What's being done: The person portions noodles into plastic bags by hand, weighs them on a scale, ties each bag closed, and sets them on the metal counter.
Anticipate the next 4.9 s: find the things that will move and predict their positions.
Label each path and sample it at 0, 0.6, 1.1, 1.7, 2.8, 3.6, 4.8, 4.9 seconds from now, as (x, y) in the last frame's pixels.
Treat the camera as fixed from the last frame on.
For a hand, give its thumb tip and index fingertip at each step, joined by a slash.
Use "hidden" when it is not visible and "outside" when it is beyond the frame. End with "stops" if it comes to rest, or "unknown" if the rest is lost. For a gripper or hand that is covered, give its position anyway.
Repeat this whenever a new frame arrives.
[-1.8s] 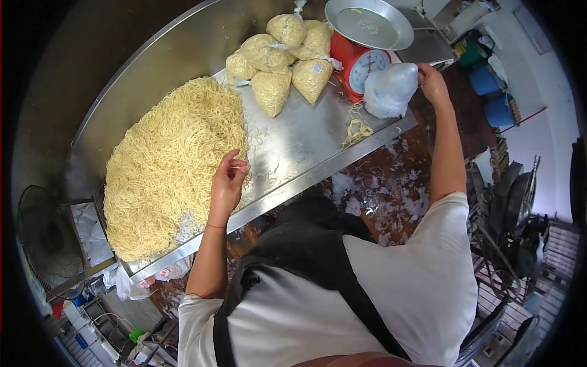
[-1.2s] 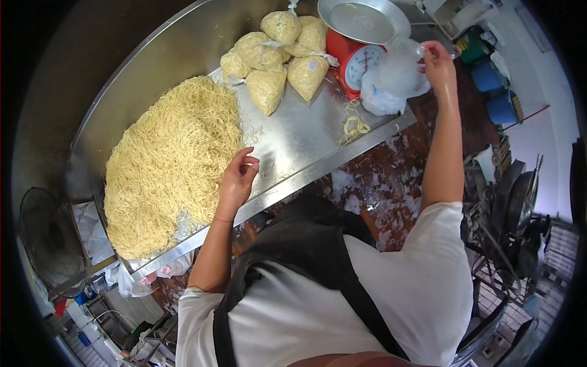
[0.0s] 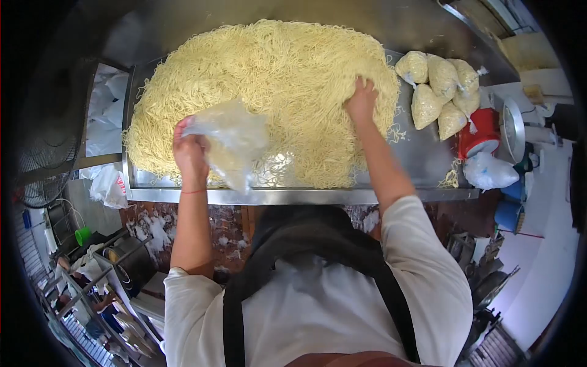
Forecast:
clear plastic bag: (231, 139) (273, 54) (272, 91) (275, 97) (255, 103) (193, 117) (248, 117) (249, 115)
portion of yellow noodles: (360, 92) (368, 70) (277, 102) (285, 111) (253, 105) (213, 98) (249, 120) (251, 118)
left hand: (197, 123)/(197, 115) (238, 31)/(230, 32) (270, 117)/(266, 118) (279, 117)/(278, 119) (275, 124)/(267, 111) (204, 95)/(206, 67) (229, 107)/(234, 109) (231, 107)/(235, 110)
right hand: (351, 102)/(360, 80) (369, 77)/(362, 54) (284, 107)/(286, 87) (300, 125)/(294, 110) (279, 116)/(262, 100) (341, 76)/(339, 61) (277, 118)/(261, 97) (287, 117)/(272, 102)

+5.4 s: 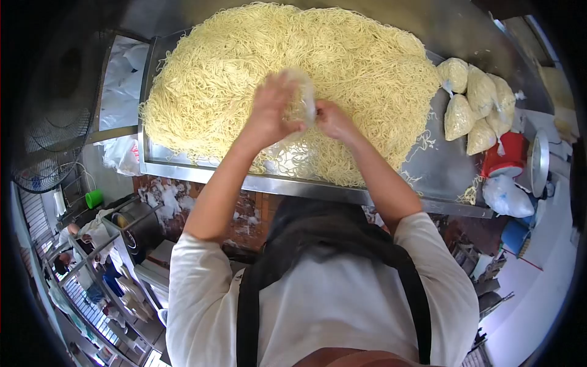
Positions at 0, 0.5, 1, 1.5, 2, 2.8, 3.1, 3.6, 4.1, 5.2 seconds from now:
clear plastic bag: (295, 99) (260, 137) (244, 146) (290, 104) (295, 97) (284, 110) (287, 103) (285, 112) (280, 108) (287, 114)
portion of yellow noodles: (293, 105) (264, 123) (255, 118) (288, 107) (295, 103) (285, 111) (283, 109) (286, 116) (278, 110) (284, 115)
left hand: (294, 104)/(287, 91) (265, 121)/(265, 94) (248, 123)/(251, 90) (291, 128)/(279, 107) (273, 107)/(275, 110) (252, 98)/(257, 98) (315, 121)/(311, 97) (261, 126)/(267, 118) (250, 110)/(258, 103) (285, 128)/(285, 127)
right hand: (324, 114)/(310, 100) (294, 94)/(277, 74) (403, 78)/(397, 60) (341, 100)/(334, 86) (281, 111)/(279, 105) (320, 124)/(307, 95) (320, 119)/(314, 99) (383, 99)/(375, 83) (289, 132)/(284, 120) (330, 117)/(325, 114)

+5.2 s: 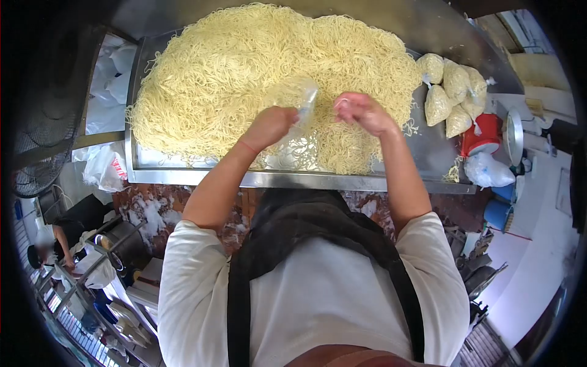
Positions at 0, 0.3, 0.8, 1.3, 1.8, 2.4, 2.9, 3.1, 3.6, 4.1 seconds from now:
clear plastic bag: (295, 106) (297, 106) (460, 138) (534, 156) (532, 164) (528, 156) (470, 172) (464, 177) (447, 170) (419, 151)
portion of yellow noodles: (293, 106) (297, 108) (458, 144) (536, 154) (532, 164) (527, 156) (468, 175) (463, 178) (444, 176) hidden
left hand: (295, 118)/(292, 118) (276, 102)/(283, 99) (469, 95)/(465, 95) (536, 134)/(537, 131) (540, 147)/(538, 135) (534, 144)/(533, 141) (475, 148)/(470, 144) (457, 155)/(454, 154) (451, 166)/(457, 150) (419, 144)/(420, 140)
right hand: (339, 105)/(333, 104) (328, 103)/(342, 74) (482, 130)/(482, 113) (542, 170)/(546, 164) (541, 174)/(543, 172) (534, 160)/(535, 158) (484, 174)/(483, 168) (482, 184)/(483, 174) (443, 165)/(442, 154) (414, 163)/(425, 149)

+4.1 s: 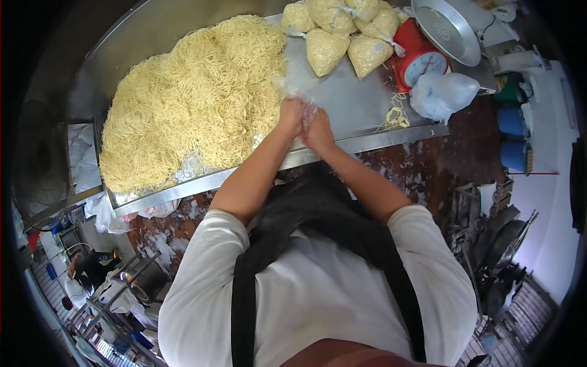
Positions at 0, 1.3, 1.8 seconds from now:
right hand: (299, 126)/(307, 105) (305, 98)/(307, 90) (303, 108)/(304, 96)

